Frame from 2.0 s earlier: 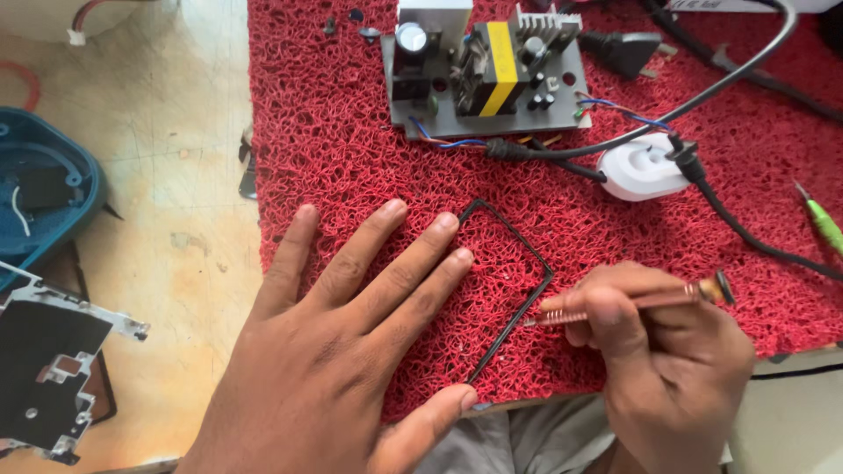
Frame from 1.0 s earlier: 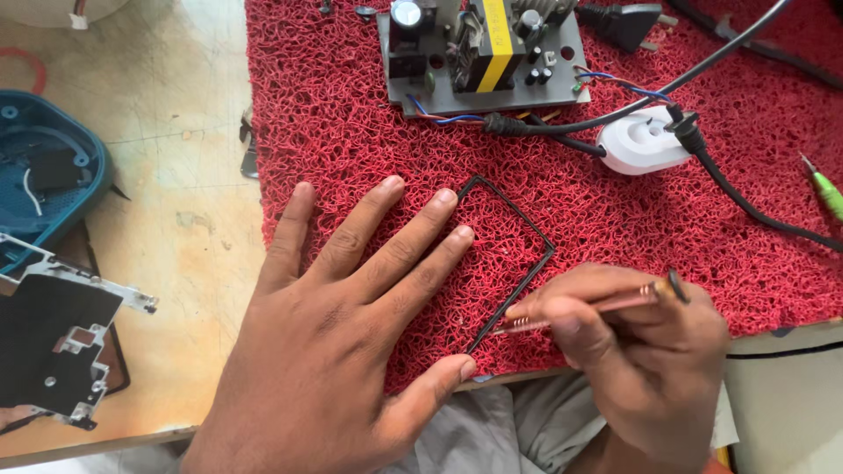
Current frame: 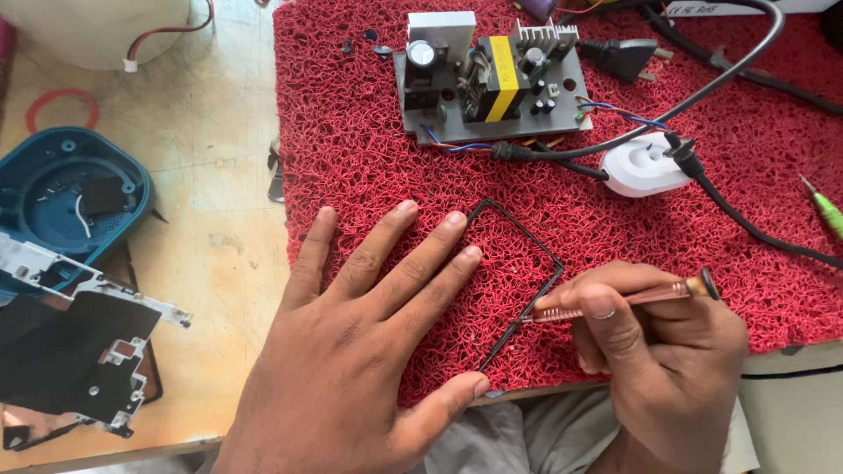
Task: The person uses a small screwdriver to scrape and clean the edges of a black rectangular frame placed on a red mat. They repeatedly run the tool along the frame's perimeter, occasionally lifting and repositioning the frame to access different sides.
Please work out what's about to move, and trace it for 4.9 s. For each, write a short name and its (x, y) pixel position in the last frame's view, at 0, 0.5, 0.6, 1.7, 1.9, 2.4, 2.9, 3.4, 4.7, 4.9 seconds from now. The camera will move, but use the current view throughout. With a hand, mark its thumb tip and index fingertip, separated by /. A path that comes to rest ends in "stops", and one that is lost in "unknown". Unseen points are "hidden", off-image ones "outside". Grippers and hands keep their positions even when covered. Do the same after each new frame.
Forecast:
small copper-colored screwdriver: (619, 300) (621, 300) (621, 300) (605, 411) (601, 409) (579, 410) (611, 400) stops
right hand: (601, 286)/(574, 292) (603, 283)/(579, 292) (606, 282)/(579, 292) (562, 393)/(563, 361) (557, 391)/(558, 358) (537, 392)/(542, 360) (577, 386)/(570, 357) (574, 371)/(571, 351) stops

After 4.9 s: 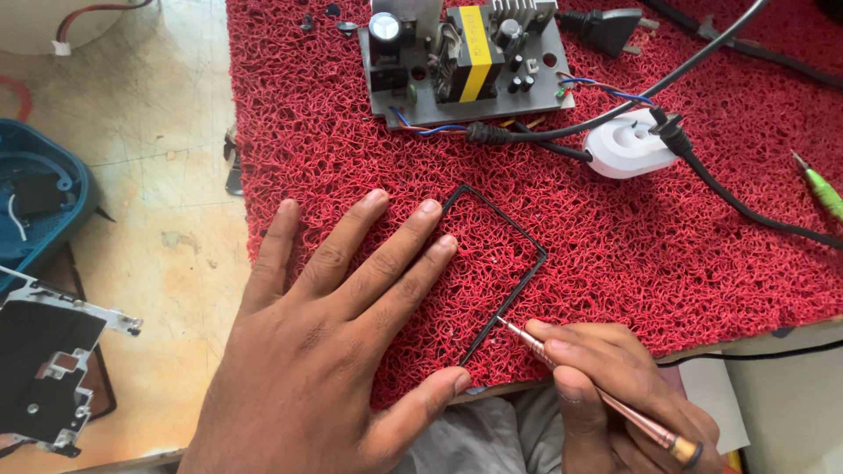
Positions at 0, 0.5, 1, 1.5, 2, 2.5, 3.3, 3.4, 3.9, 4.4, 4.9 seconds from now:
small copper-colored screwdriver: (597, 388) (594, 384) (598, 386) (591, 383) (599, 385) (599, 386) (611, 373) (622, 354) (676, 416) (457, 411) outside
black rectangular frame: (445, 294) (446, 291) (444, 292) (443, 291) (445, 292) (447, 293) (443, 297) (446, 293) (441, 305) (455, 292) (505, 353)
left hand: (462, 377)/(443, 233) (461, 377)/(443, 235) (463, 377)/(444, 232) (458, 377)/(438, 234) (458, 378)/(442, 235) (462, 378)/(443, 234) (464, 381)/(444, 236) (463, 379)/(444, 234) (463, 390)/(427, 248) (340, 382)/(334, 315) (289, 414)/(283, 365)
right hand: (562, 364)/(559, 342) (559, 359)/(557, 341) (565, 363)/(559, 343) (557, 357)/(553, 338) (566, 361)/(560, 341) (570, 364)/(561, 343) (581, 329)/(569, 317) (592, 326)/(581, 309) (702, 419)/(633, 413) (437, 412)/(425, 428) (624, 473)/outside

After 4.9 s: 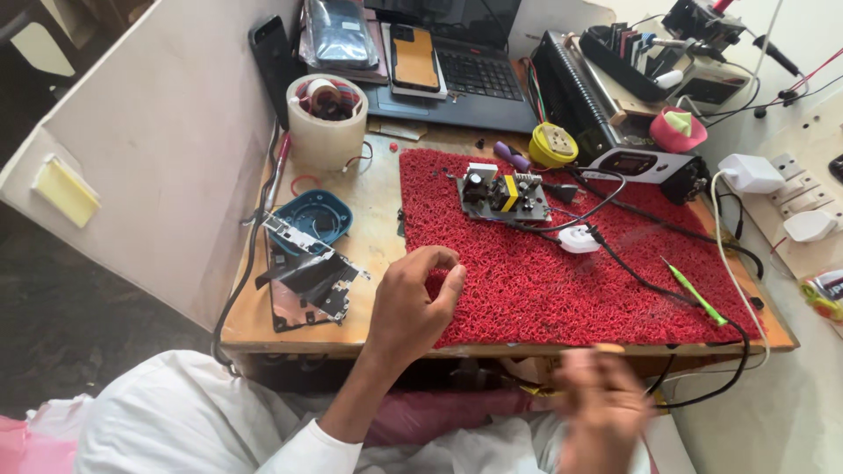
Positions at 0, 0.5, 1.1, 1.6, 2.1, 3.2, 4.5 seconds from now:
small copper-colored screwdriver: (603, 369) (620, 415) (550, 277) (541, 295) (557, 304) (541, 295) (532, 253)
black rectangular frame: (522, 320) (553, 348) (493, 313) (487, 317) (503, 333) (493, 330) (479, 304)
left hand: (461, 270)/(453, 264) (455, 253)/(452, 254) (420, 257)/(456, 235) (462, 289)/(460, 280) (483, 316)/(479, 309) (484, 318)/(476, 301) (458, 297)/(460, 276)
right hand: (579, 358)/(584, 359) (573, 405)/(580, 382) (531, 297)/(530, 280) (520, 297)/(521, 288) (533, 299)/(531, 295) (522, 290)/(522, 282) (541, 240)/(532, 250)

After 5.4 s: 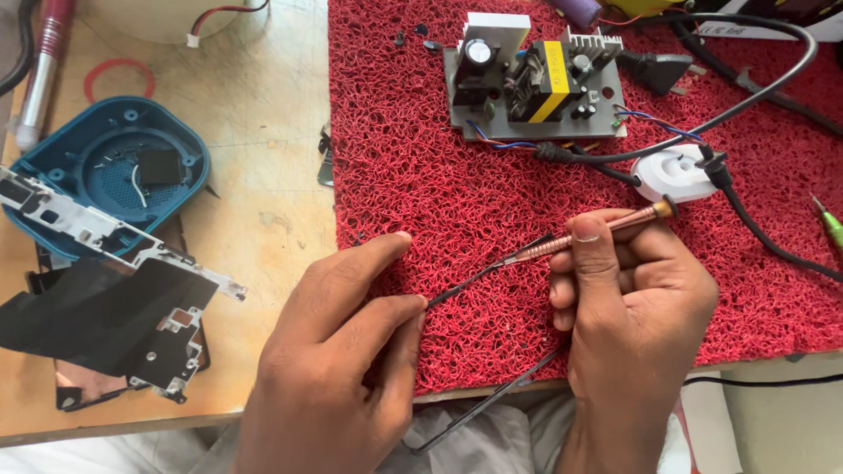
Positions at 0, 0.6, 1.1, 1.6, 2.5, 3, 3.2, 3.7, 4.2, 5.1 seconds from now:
small copper-colored screwdriver: (582, 237) (570, 245) (578, 243) (565, 247) (547, 259) (543, 261) (527, 274) (547, 266) (517, 282) (494, 297)
left hand: (418, 320)/(412, 301) (419, 320)/(413, 300) (416, 317)/(410, 301) (421, 318)/(411, 299) (416, 317)/(406, 301) (417, 317)/(407, 298) (419, 315)/(408, 292) (362, 361)/(356, 333) (365, 356)/(360, 334) (351, 369)/(330, 355)
right hand: (586, 214)/(581, 225) (570, 226)/(560, 237) (580, 222)/(574, 229) (569, 230)/(566, 233) (539, 248)/(536, 247) (534, 253)/(530, 252) (521, 263)/(522, 254) (546, 252)/(543, 251) (513, 280)/(510, 266) (489, 302)/(478, 294)

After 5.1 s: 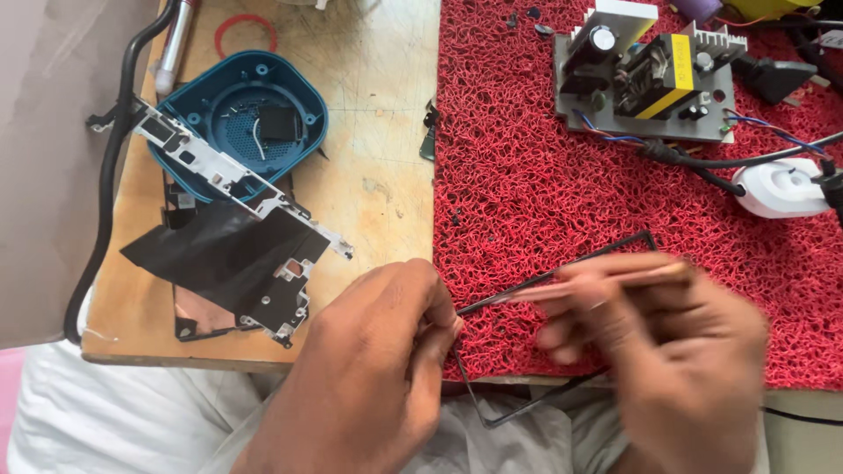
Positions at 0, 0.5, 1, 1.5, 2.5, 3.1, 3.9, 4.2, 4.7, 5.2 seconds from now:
small copper-colored screwdriver: (587, 286) (585, 281) (549, 298) (552, 296) (538, 389) (530, 403) (534, 389) (534, 410) (533, 410) (541, 409)
black rectangular frame: (569, 327) (579, 330) (578, 332) (581, 330) (578, 311) (589, 318) (589, 319) stops
left hand: (443, 335)/(431, 317) (441, 352)/(450, 291) (448, 347)/(440, 269) (459, 364)/(444, 265) (479, 399)/(433, 324) (466, 348)/(468, 338) (466, 352)/(480, 336) (455, 361)/(491, 358) (454, 368)/(488, 360) (464, 365)/(494, 353)
right hand: (582, 290)/(569, 281) (580, 276)/(571, 274) (548, 297)/(542, 287) (550, 298)/(543, 286) (508, 376)/(512, 344) (545, 407)/(539, 384) (571, 417)/(549, 383) (556, 420)/(541, 387) (551, 418)/(529, 383) (558, 415)/(533, 380)

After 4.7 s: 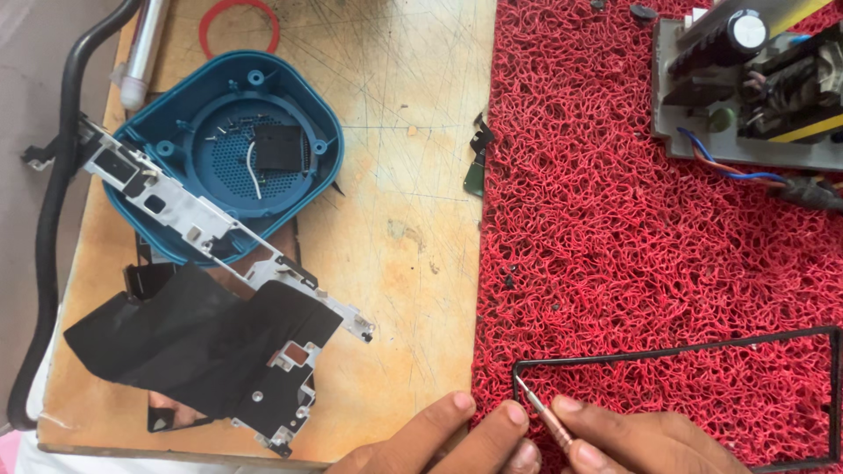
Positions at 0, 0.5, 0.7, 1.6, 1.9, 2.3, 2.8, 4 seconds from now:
small copper-colored screwdriver: (566, 441) (577, 445) stops
left hand: (482, 430)/(527, 437) (494, 433)/(536, 435) (498, 435)/(531, 435) (500, 430)/(529, 430) (508, 439)/(529, 429) (515, 439)/(527, 429) stops
right hand: (589, 454)/(563, 407) (598, 456)/(569, 409) (602, 456)/(568, 409) (617, 466)/(582, 406) outside/(586, 419) (611, 470)/(585, 406) (591, 473)/(583, 409) (600, 455)/(563, 385)

